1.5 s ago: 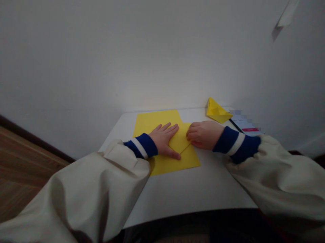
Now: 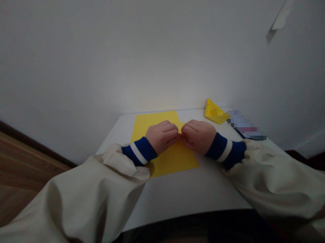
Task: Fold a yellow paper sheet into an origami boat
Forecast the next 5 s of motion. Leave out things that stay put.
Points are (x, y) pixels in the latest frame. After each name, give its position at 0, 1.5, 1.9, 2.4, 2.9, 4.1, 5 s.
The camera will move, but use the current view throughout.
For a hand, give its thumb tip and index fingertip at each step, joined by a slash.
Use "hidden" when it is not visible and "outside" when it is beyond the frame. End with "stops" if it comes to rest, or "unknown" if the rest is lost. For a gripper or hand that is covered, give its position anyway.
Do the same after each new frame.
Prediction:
folded yellow paper sheet: (180, 128) (178, 126) (178, 123) (179, 128) (180, 128) (177, 126) (175, 148)
left hand: (181, 137)/(176, 138) (163, 125)/(163, 128) (161, 124)/(162, 126) (172, 134)/(171, 135) (169, 137)/(170, 136) (163, 129)/(161, 130) (164, 135)/(170, 131)
right hand: (184, 135)/(184, 136) (198, 125)/(198, 125) (198, 124)/(197, 118) (189, 132)/(187, 134) (190, 133)/(189, 135) (192, 133)/(190, 123) (189, 146)/(181, 141)

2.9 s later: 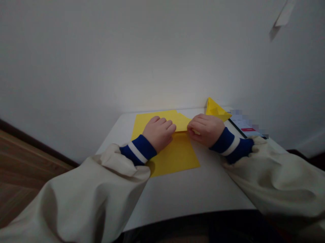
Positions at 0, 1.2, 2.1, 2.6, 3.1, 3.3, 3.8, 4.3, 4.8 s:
folded yellow paper sheet: (181, 124) (177, 122) (175, 145) (183, 140) (182, 141) (182, 141) (183, 139) (184, 141) (184, 142)
left hand: (169, 133)/(170, 132) (163, 125)/(161, 127) (164, 132)/(170, 128) (181, 153)/(183, 132) (176, 154)/(182, 136) (178, 153)/(182, 137) (175, 146)/(179, 147) (180, 152)/(181, 146) (178, 154)/(181, 146)
right hand: (191, 129)/(190, 131) (193, 129)/(191, 119) (190, 142)/(182, 137) (193, 135)/(194, 137) (191, 149)/(186, 142) (191, 150)/(187, 142) (194, 143)/(191, 145) (194, 149)/(190, 147) (195, 154)/(190, 147)

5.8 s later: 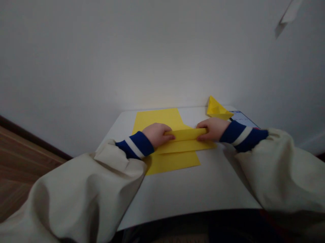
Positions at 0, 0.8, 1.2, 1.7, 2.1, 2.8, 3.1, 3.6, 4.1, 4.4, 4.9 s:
left hand: (175, 137)/(168, 139) (175, 140)/(170, 135) (179, 136)/(172, 133) (174, 139)/(170, 132) (174, 139)/(171, 138) (167, 141)/(166, 133) (163, 142)/(164, 132) (158, 144)/(161, 132) (180, 136)/(175, 129) (180, 138)/(173, 130) (179, 137)/(185, 131)
right hand: (197, 137)/(198, 134) (201, 137)/(199, 131) (185, 135)/(184, 128) (183, 134)/(184, 131) (184, 137)/(185, 135) (183, 138)/(186, 130) (183, 138)/(186, 130) (184, 138)/(184, 130) (183, 138)/(183, 129) (186, 138)/(186, 129) (187, 138)/(189, 131)

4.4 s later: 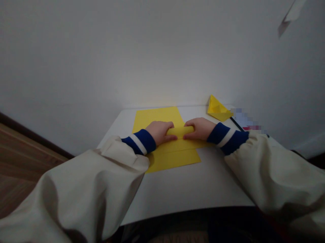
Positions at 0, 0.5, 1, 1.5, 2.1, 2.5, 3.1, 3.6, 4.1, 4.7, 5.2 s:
left hand: (177, 137)/(172, 129) (176, 136)/(182, 131) (174, 137)/(182, 137) (173, 138)/(181, 135) (175, 137)/(180, 133) (177, 136)/(180, 133) (170, 138)/(177, 132) (159, 143)/(166, 131) (157, 144)/(166, 132) (160, 139)/(167, 131) (175, 138)/(170, 120)
right hand: (183, 137)/(184, 129) (184, 138)/(187, 131) (194, 138)/(199, 134) (198, 138)/(203, 135) (188, 135)/(183, 132) (183, 136)/(180, 139) (196, 136)/(194, 140) unknown

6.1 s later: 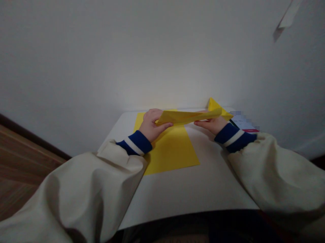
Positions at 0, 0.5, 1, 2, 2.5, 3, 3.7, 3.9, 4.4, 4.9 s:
folded yellow paper sheet: (185, 117) (185, 135) (184, 141) (184, 134) (182, 132) (182, 133) (182, 133) (182, 133) (180, 131) (178, 131)
left hand: (173, 123)/(170, 119) (163, 124)/(169, 121) (178, 141)/(183, 134) (175, 142)/(184, 135) (176, 137)/(177, 138) (175, 138)/(168, 140) (172, 136)/(168, 138) (173, 136)/(168, 138) (174, 135)/(169, 135) (176, 135)/(169, 135)
right hand: (193, 123)/(191, 116) (195, 129)/(190, 130) (192, 136)/(189, 134) (191, 139)/(185, 136) (192, 138)/(187, 139) (198, 137)/(198, 136) (201, 137)/(205, 136) (203, 137)/(206, 136) (188, 131)/(189, 124) (180, 133)/(183, 132)

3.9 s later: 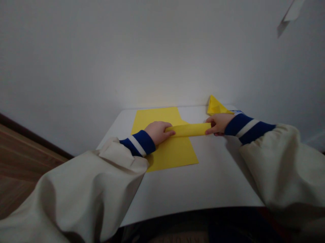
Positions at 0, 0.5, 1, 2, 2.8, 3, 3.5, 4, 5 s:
left hand: (175, 132)/(169, 134) (176, 131)/(171, 131) (178, 131)/(171, 131) (170, 136)/(162, 129) (172, 133)/(163, 127) (170, 135)/(161, 130) (163, 138)/(156, 130) (182, 135)/(176, 125) (181, 131)/(180, 120)
right hand: (206, 133)/(209, 132) (191, 127)/(191, 120) (182, 129)/(185, 128) (183, 130)/(183, 127) (183, 129)/(184, 126) (183, 130)/(183, 126) (183, 131)/(184, 126) (182, 131)/(183, 126) (183, 134)/(186, 125)

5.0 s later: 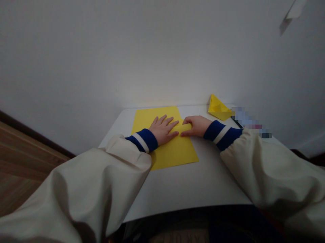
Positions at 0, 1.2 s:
left hand: (178, 132)/(178, 122) (167, 138)/(167, 124)
right hand: (180, 135)/(183, 126) (200, 137)/(205, 133)

